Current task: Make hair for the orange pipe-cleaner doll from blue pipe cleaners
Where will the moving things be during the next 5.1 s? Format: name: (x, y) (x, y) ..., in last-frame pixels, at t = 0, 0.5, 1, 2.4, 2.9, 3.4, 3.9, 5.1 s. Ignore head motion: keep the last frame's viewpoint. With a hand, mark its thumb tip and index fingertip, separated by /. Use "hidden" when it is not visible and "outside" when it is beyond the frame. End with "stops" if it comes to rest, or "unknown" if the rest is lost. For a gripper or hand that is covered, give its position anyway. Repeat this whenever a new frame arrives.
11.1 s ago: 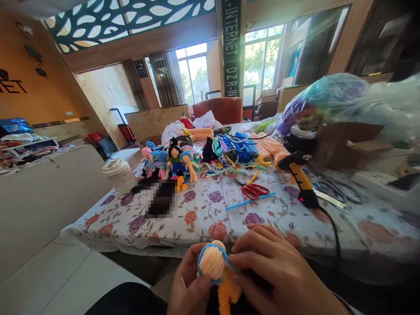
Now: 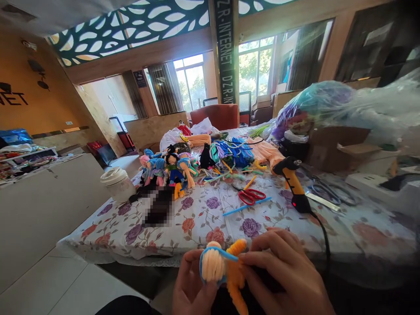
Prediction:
orange pipe-cleaner doll with blue hair: (225, 269) (226, 270) (227, 270) (228, 283) stops
left hand: (214, 273)/(206, 256) (220, 279)/(208, 258) (220, 280)/(209, 259) (231, 281)/(222, 258) (231, 282)/(223, 260) (233, 277)/(224, 259) (230, 279)/(222, 258) (233, 280)/(222, 256)
right hand: (247, 258)/(246, 265) (244, 265)/(241, 280) (244, 268)/(237, 283) (248, 276)/(250, 294) (248, 278)/(249, 293) (246, 275)/(244, 290) stops

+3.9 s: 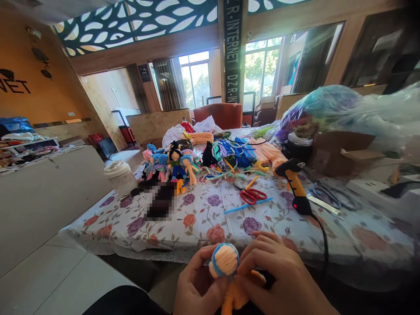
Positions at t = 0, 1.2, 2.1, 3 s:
left hand: (232, 273)/(224, 252) (235, 274)/(224, 250) (238, 274)/(226, 251) (222, 265)/(215, 246)
right hand: (247, 270)/(244, 284) (244, 270)/(246, 286) (244, 270)/(246, 287) (271, 258)/(264, 267)

